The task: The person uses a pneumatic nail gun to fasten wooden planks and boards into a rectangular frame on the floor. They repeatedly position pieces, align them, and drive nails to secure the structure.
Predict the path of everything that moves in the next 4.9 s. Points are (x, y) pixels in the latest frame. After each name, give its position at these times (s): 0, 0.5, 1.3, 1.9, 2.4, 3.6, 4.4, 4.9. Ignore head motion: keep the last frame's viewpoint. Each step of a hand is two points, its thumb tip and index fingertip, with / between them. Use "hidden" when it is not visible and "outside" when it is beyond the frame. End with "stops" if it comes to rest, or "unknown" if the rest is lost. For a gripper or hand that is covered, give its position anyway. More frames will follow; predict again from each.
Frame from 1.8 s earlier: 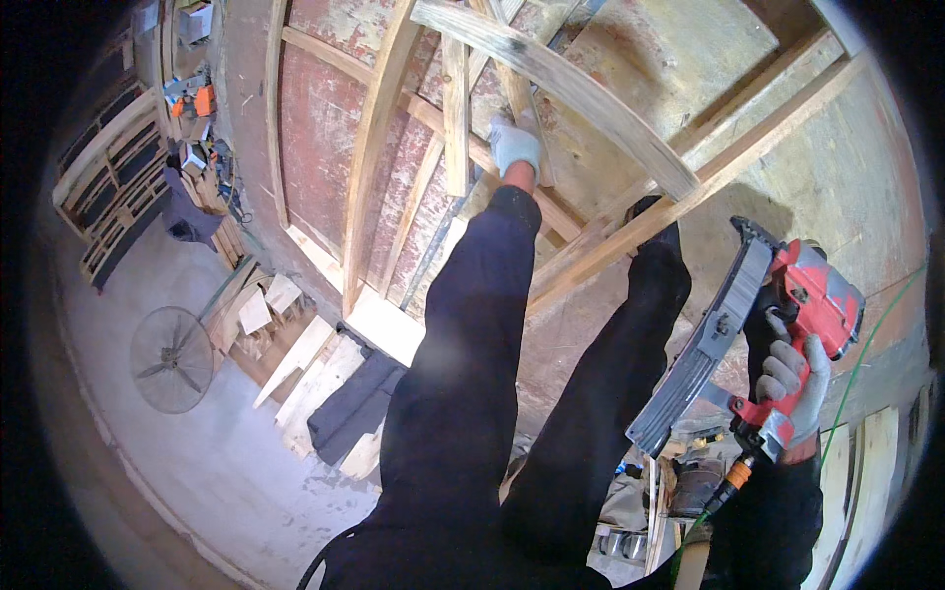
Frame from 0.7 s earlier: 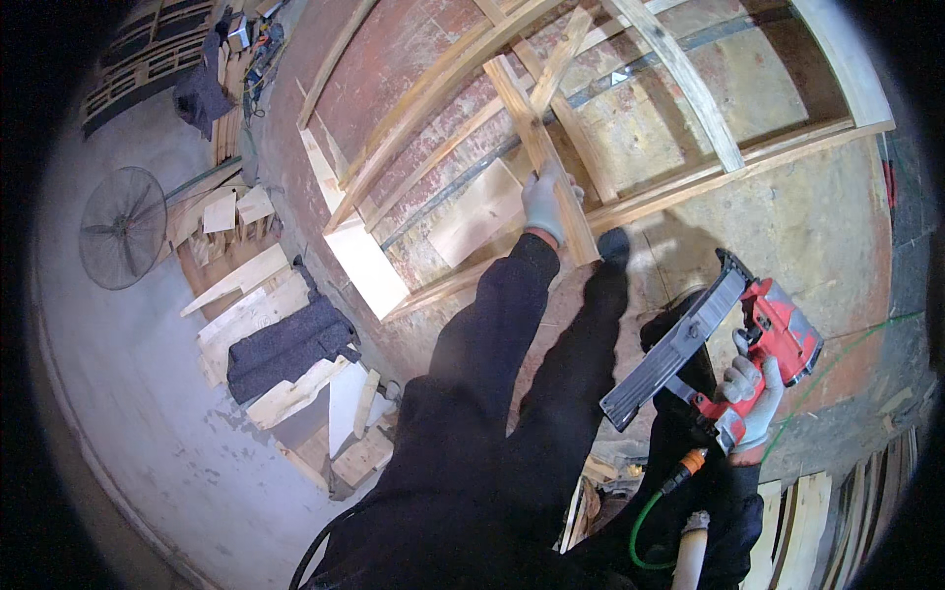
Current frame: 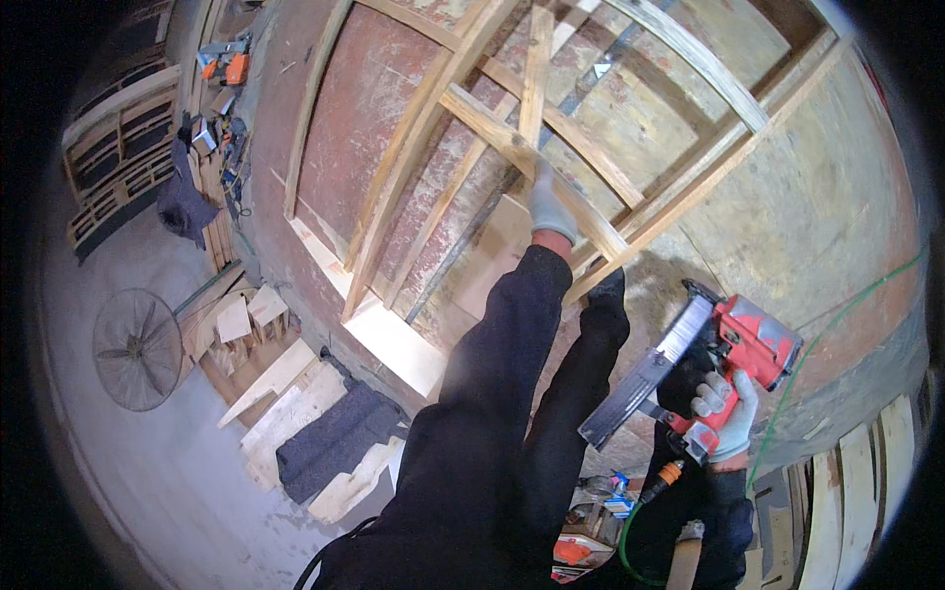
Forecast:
red pneumatic nail gun: (716, 361) (697, 354) (696, 350) (690, 350) (689, 344) (688, 355) (686, 351) (679, 355)
narrow wooden plank: (536, 165) (537, 169) (552, 161) (558, 165) (550, 160) (566, 164) stops
left hand: (537, 160)/(555, 166) (536, 158)/(555, 168) (545, 153)/(565, 161) (550, 152)/(571, 158) (550, 154)/(574, 158) (559, 154)/(583, 160) stops
right hand: (746, 368)/(733, 392) (723, 362)/(713, 384) (726, 354)/(713, 377) (720, 351)/(706, 365) (713, 353)/(690, 345) (717, 355)/(693, 347) (715, 354)/(696, 349) (710, 357)/(682, 340)

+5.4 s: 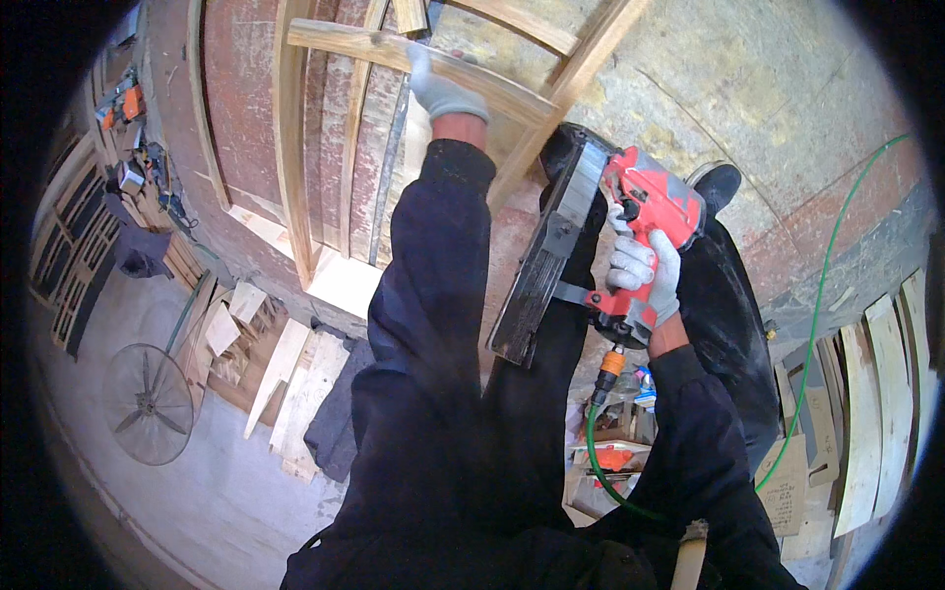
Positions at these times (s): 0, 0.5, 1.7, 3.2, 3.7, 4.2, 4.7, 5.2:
red pneumatic nail gun: (620, 233) (623, 234) (640, 257) (525, 343) (511, 342) stops
narrow wooden plank: (411, 15) (411, 15) (430, 151) (372, 220) (374, 213) (378, 210) stops
left hand: (406, 47)/(435, 43) (408, 47)/(435, 42) (444, 216)/(446, 201) (347, 221)/(376, 209) (349, 213)/(378, 200) (348, 210)/(378, 194) (351, 210)/(380, 198) (350, 212)/(382, 202)
right hand: (659, 226)/(618, 214) (659, 226)/(627, 222) (686, 255)/(642, 245) (549, 350)/(535, 357) (534, 343)/(521, 350) (533, 338)/(511, 334) (532, 335)/(513, 334) (531, 334)/(507, 329)

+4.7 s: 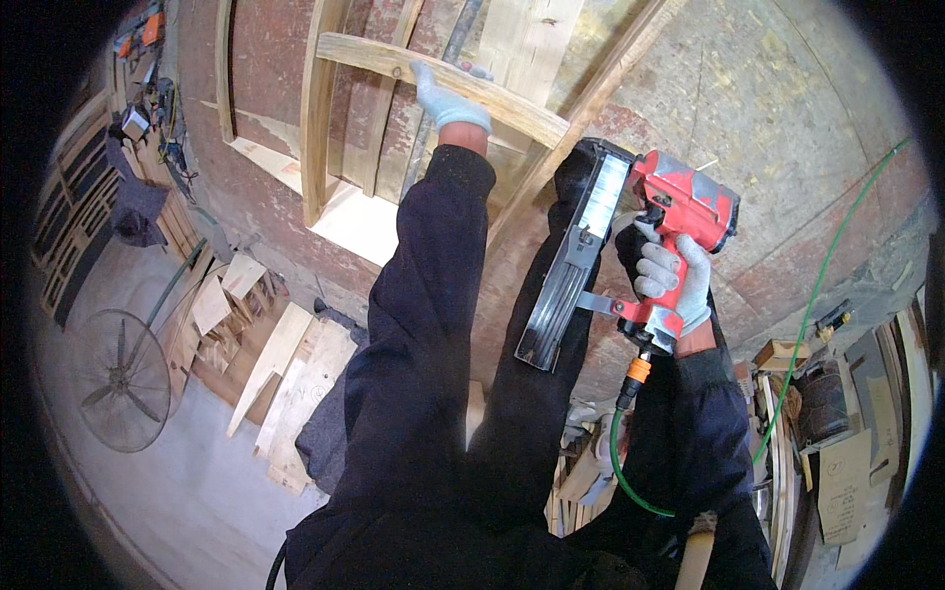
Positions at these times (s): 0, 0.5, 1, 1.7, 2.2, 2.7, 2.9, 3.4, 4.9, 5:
red pneumatic nail gun: (650, 240) (645, 243) (642, 247) (641, 250) (641, 251) (681, 226) (689, 224) (687, 218) (706, 261) (705, 277)
wide pale wooden board: (524, 52) (524, 52) (524, 52) (524, 52) (524, 52) (524, 52) (533, 55) (529, 64) (422, 226) (410, 253)
left hand: (407, 69)/(449, 63) (407, 66)/(453, 63) (411, 67)/(456, 63) (416, 65)/(456, 61) (417, 68)/(453, 59) (482, 99)/(466, 94) (521, 107)/(498, 98) (512, 102)/(490, 94) (399, 251)/(401, 247) (393, 271)/(397, 265)
right hand: (685, 235)/(659, 233) (681, 236)/(647, 227) (678, 239)/(637, 226) (677, 244)/(634, 233) (677, 244)/(634, 234) (720, 218)/(681, 209) (724, 212)/(682, 202) (724, 208)/(710, 223) (742, 251)/(702, 235) (739, 269)/(701, 253)

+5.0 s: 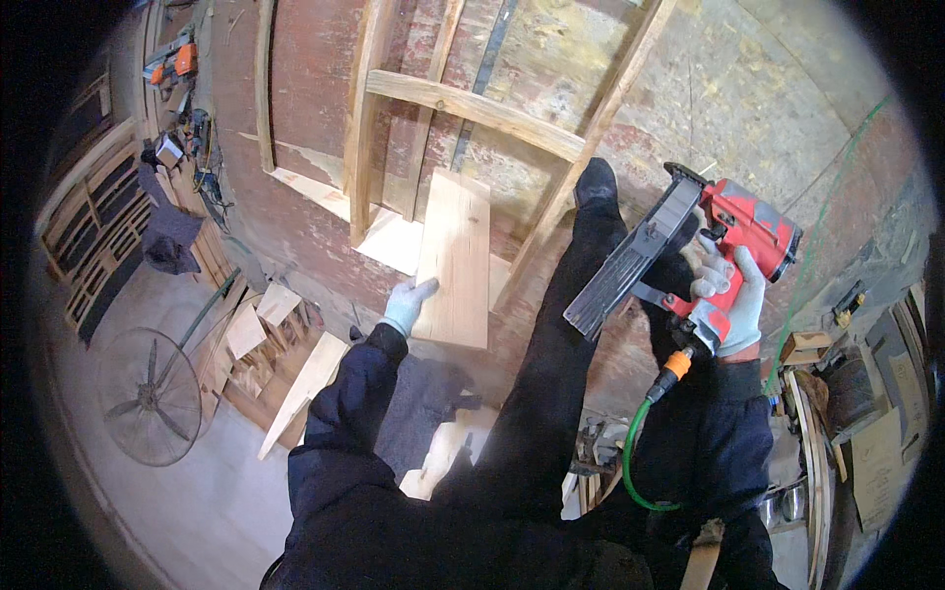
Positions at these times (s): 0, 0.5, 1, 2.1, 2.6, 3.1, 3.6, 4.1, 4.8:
red pneumatic nail gun: (713, 257) (740, 315) (714, 357) (558, 381) (540, 384) (550, 374) stops
wide pale wooden board: (453, 258) (460, 309) (474, 283) (482, 288) (443, 268) (494, 238) (506, 242) (501, 236) (491, 248)
left hand: (435, 281)/(438, 278) (418, 337)/(417, 327) (428, 265)/(417, 245) (535, 276)/(522, 247) (512, 254)/(496, 235) (530, 207)/(515, 190) (524, 198)/(502, 187) (530, 197)/(508, 183) (525, 211)/(503, 196)
right hand: (743, 245)/(707, 235) (762, 309)/(735, 308) (738, 360)/(725, 377) (577, 392)/(558, 384) (557, 396)/(542, 376) (566, 390)/(550, 371) (571, 389)/(557, 371) (572, 387)/(555, 390) (571, 389)/(559, 388)

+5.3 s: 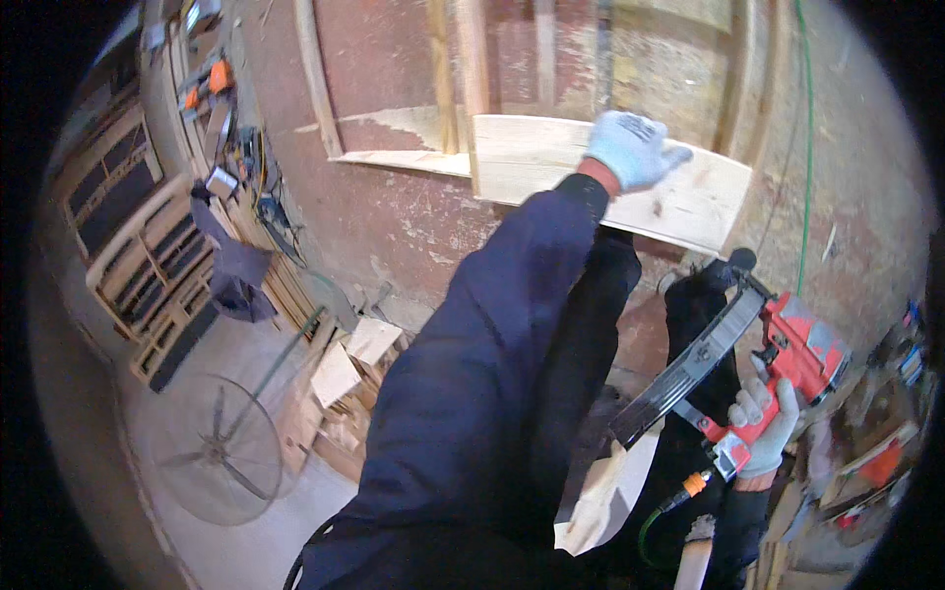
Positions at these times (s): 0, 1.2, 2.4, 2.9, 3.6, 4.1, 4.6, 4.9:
red pneumatic nail gun: (760, 361) (504, 231) (721, 337) (711, 339) (819, 312) (805, 289) (798, 282) (797, 284)
wide pale wooden board: (613, 177) (558, 95) (621, 188) (612, 177) (600, 172) (593, 169) stops
left hand: (687, 154)/(651, 145) (642, 133)/(644, 136) (685, 169)/(661, 147) (676, 169)/(649, 142) (665, 171)/(638, 134) (663, 171)/(635, 127) (662, 173)/(635, 133) (663, 172)/(635, 136)
right hand: (788, 378)/(763, 356) (531, 248)/(502, 185) (724, 380)/(748, 326) (724, 371)/(742, 329) (809, 348)/(808, 351) (828, 294)/(821, 315) (820, 285)/(816, 311) (821, 286)/(816, 314)

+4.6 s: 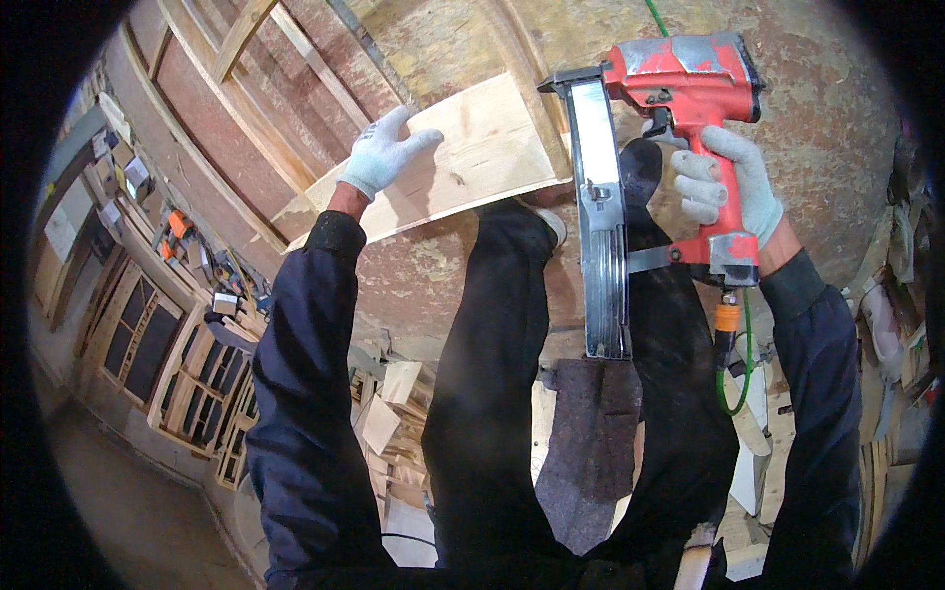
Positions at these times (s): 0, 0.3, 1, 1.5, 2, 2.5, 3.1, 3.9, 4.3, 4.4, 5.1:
red pneumatic nail gun: (664, 140) (666, 143) (672, 165) (683, 191) (677, 197) (687, 208) (677, 165) (212, 128) (196, 168) (190, 194) (236, 276)
wide pale wooden board: (433, 159) (434, 160) (431, 161) (433, 161) (437, 160) (424, 179) (389, 220) stops
left hand: (439, 135)/(414, 113) (439, 135)/(414, 117) (439, 138)/(407, 116) (438, 132)/(418, 118) (437, 133)/(415, 114) (454, 141)/(429, 113) (473, 275)/(477, 269) (405, 225)/(417, 220) (390, 169)/(406, 146) (383, 174)/(394, 145) (363, 179)/(350, 165)
right hand: (705, 124)/(719, 162) (708, 124)/(723, 167) (708, 151)/(718, 187) (719, 188)/(684, 201) (713, 192)/(683, 205) (729, 181)/(718, 212) (700, 160)/(713, 191) (210, 132)/(212, 134) (186, 175)/(189, 164) (183, 203)/(184, 192) (227, 277)/(219, 280)

